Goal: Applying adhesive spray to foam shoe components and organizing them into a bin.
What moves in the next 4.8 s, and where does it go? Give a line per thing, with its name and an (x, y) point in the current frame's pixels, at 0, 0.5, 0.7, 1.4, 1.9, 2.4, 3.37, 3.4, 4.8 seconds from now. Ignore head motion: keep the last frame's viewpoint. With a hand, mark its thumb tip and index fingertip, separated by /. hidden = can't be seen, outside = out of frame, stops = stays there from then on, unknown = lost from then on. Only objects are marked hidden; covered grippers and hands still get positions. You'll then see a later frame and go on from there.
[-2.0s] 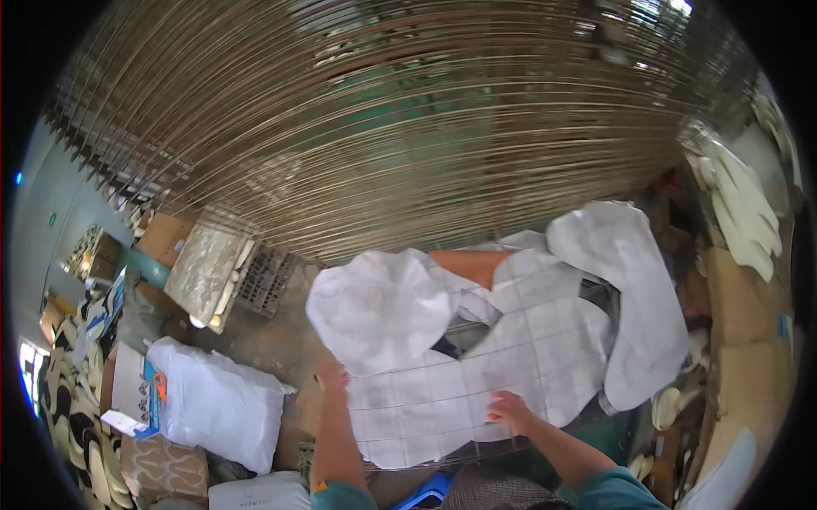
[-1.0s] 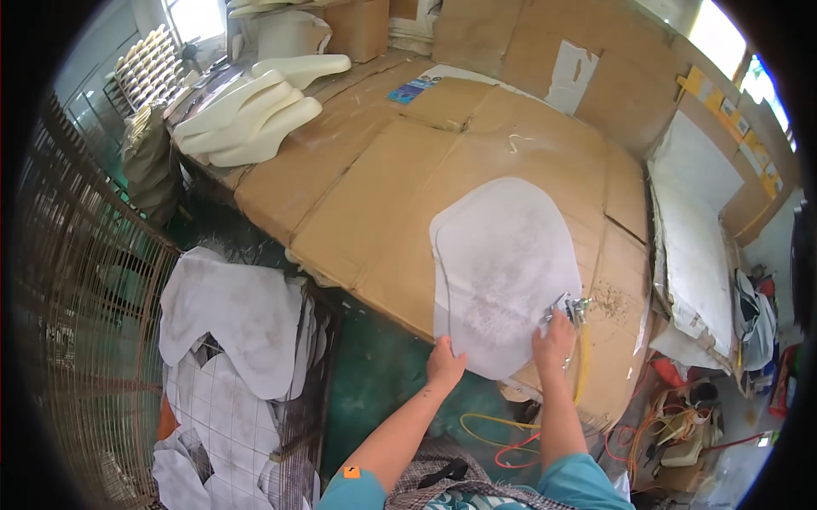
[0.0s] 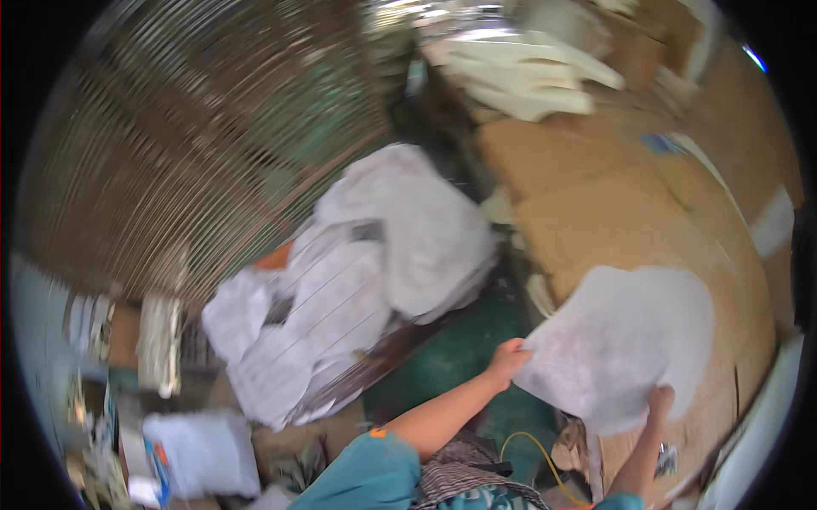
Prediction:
metal spray gun with hoses: (665, 460) (665, 460) (665, 460) (665, 460) (665, 460) (665, 460) outside outside outside
white fabric panel: (619, 344) (330, 337) (258, 352) (262, 379) (267, 363) (267, 363) (267, 363) (267, 363) hidden
left hand: (531, 353)/(535, 346) (298, 321)/(304, 307) (240, 351)/(244, 341) (225, 399)/(224, 399) (276, 383)/(273, 379) (470, 366)/(472, 359) (432, 365)/(433, 365) (429, 367)/(431, 368) (461, 372)/(466, 372)
right hand: (657, 388)/(659, 393) (460, 318)/(463, 323) (360, 357)/(361, 360) (345, 386)/(347, 386) (410, 380)/(411, 376) (643, 441)/(663, 436) outside outside outside

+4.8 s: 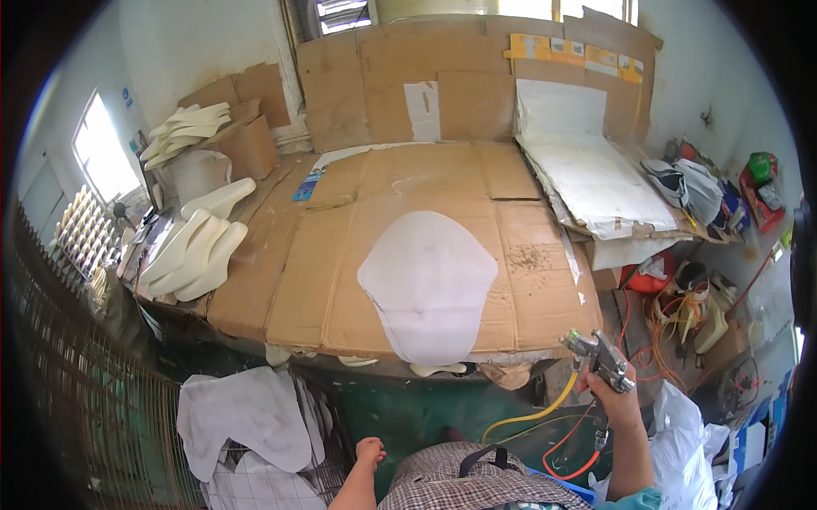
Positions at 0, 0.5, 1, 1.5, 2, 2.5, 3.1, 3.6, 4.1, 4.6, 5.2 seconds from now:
metal spray gun with hoses: (603, 358) (608, 392) (600, 378) (603, 346) (615, 352) (594, 367) (598, 371) (606, 373) (602, 391) (579, 399) (583, 404)
white fabric panel: (428, 287) (428, 287) (427, 284) (424, 285) (426, 286) (355, 321) (280, 392) (305, 400) stops
left hand: (378, 445)/(381, 441) (391, 386)/(390, 380) (405, 352)/(397, 349) (402, 346)/(400, 345) (426, 356)/(417, 349) (273, 347)/(283, 316) (226, 395)/(235, 386) (237, 396)/(244, 386) (244, 395)/(252, 391) (249, 395)/(253, 391) (257, 393)/(259, 387)
right hand: (586, 377)/(589, 349) (598, 414)/(597, 381) (592, 397)/(588, 365) (595, 365)/(593, 333) (604, 368)/(602, 342) (588, 382)/(587, 355) (586, 393)/(589, 363) (591, 396)/(596, 369) (587, 417)/(592, 381) (569, 421)/(569, 384) (573, 424)/(573, 388)

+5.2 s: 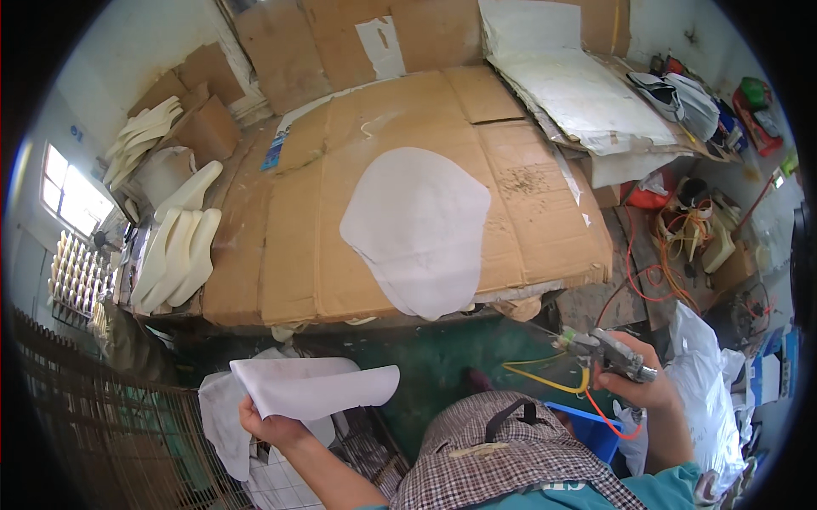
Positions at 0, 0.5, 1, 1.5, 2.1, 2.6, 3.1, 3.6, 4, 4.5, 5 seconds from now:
metal spray gun with hoses: (611, 353) (634, 344) (628, 317) (569, 203) (508, 206) stops
white fabric panel: (309, 388) (315, 379) (298, 364) (291, 389) (321, 428) (270, 501) outside stops
white fabric panel: (416, 231) (416, 231) (416, 231) (416, 231) (416, 231) (416, 231) (416, 231) (416, 231) (418, 227) (422, 250) (295, 441)
left hand: (258, 391)/(259, 384) (250, 393)/(256, 376) (251, 387)/(253, 361) (240, 393)/(236, 375) (259, 497)/(253, 478) outside outside (335, 406)/(334, 398) (421, 313)/(415, 310) (397, 343)/(395, 342) (302, 499)/(296, 496)
right hand: (603, 377)/(599, 335) (624, 369)/(624, 328) (618, 336)/(615, 297) (561, 217)/(560, 202) (364, 372)/(354, 381) (249, 452)/(241, 446) (311, 466)/(311, 456) (401, 295)/(400, 282) (433, 290)/(436, 286) (484, 212)/(489, 207) (287, 369)/(285, 368)

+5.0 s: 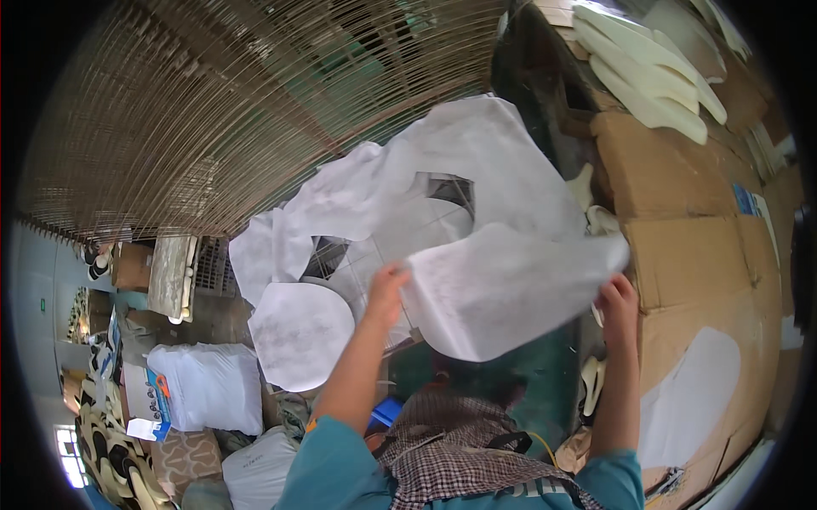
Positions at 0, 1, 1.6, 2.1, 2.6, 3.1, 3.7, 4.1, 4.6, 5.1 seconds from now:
white fabric panel: (508, 288) (392, 274) (401, 263) (404, 259) (404, 259) (404, 259) (404, 259) (404, 259) (404, 259) hidden
wire grid rack shelf: hidden hidden hidden hidden (313, 108) (316, 126) (397, 251) (412, 247) (415, 245) (500, 245)
left hand: (408, 276)/(410, 265) (330, 306)/(331, 297) (346, 338)/(349, 331) (350, 350)/(356, 351) (220, 157)/(228, 144) (221, 169)/(230, 161) (392, 306)/(405, 302) (438, 308)/(449, 308) (442, 300)/(452, 303) (485, 353)/(484, 353)
right hand: (603, 288)/(604, 286) (467, 255)/(476, 234) (468, 231)/(481, 219) (493, 291)/(495, 281) (516, 326)/(520, 316) (553, 355)/(556, 346) (591, 414)/(592, 406) (575, 416)/(575, 409) (568, 431)/(570, 424) (613, 480)/(622, 480)

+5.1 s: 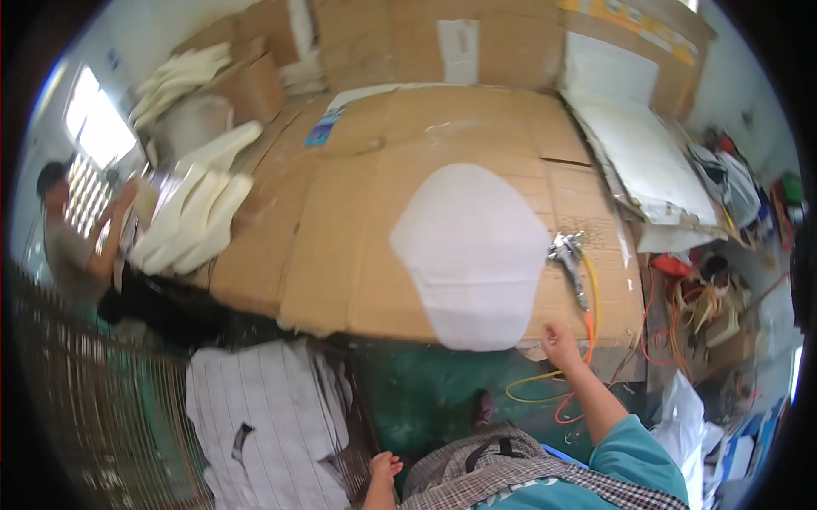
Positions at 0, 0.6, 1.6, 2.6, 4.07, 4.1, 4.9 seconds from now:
metal spray gun with hoses: (568, 258) (579, 252) (582, 260) (614, 292) (670, 384) (671, 389) (672, 392)
left hand: (390, 451)/(391, 451) (479, 317)/(473, 294) (432, 296)/(426, 301) (472, 307)/(458, 284) (401, 427)/(402, 424) (401, 427)/(401, 424) (434, 371)/(433, 366)
right hand: (547, 340)/(552, 326) (580, 283)/(584, 271) (526, 300)/(525, 283) (609, 312)/(610, 286) (648, 402)/(656, 368) (649, 406)/(657, 371) (655, 410)/(664, 373)

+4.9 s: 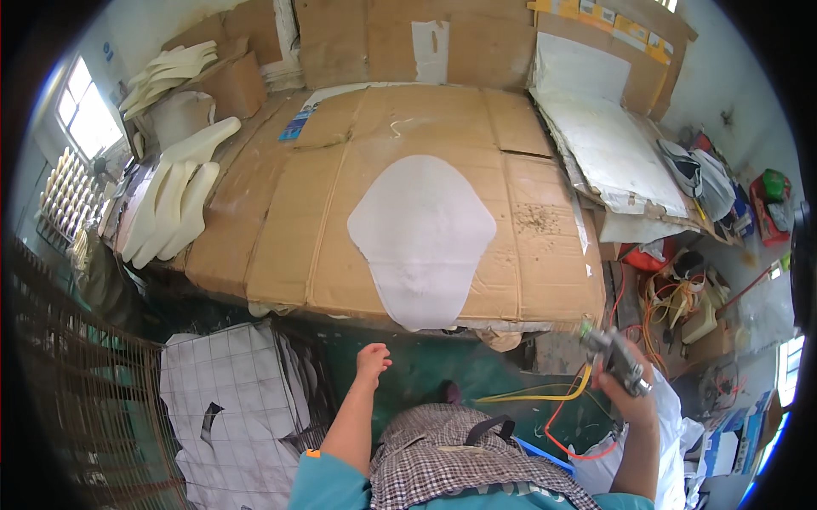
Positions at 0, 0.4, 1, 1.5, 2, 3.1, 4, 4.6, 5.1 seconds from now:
metal spray gun with hoses: (617, 358) (608, 358) (617, 348) (605, 336) (601, 348) (616, 378) (604, 355) (591, 395) (601, 350)
white fabric panel: (421, 240) (421, 240) (424, 239) (423, 238) hidden hidden (257, 363) (281, 363) (265, 349)
left hand: (386, 351)/(385, 347) (398, 323)/(393, 320) (403, 314)/(393, 314) (414, 307)/(405, 301) unknown
right hand: (601, 379)/(609, 340) (594, 384)/(600, 342) (606, 368)/(611, 329) (594, 358)/(593, 332) (590, 370)/(591, 340) (601, 397)/(610, 360) (587, 374)/(593, 346) (576, 418)/(584, 376) (584, 371)/(588, 340)

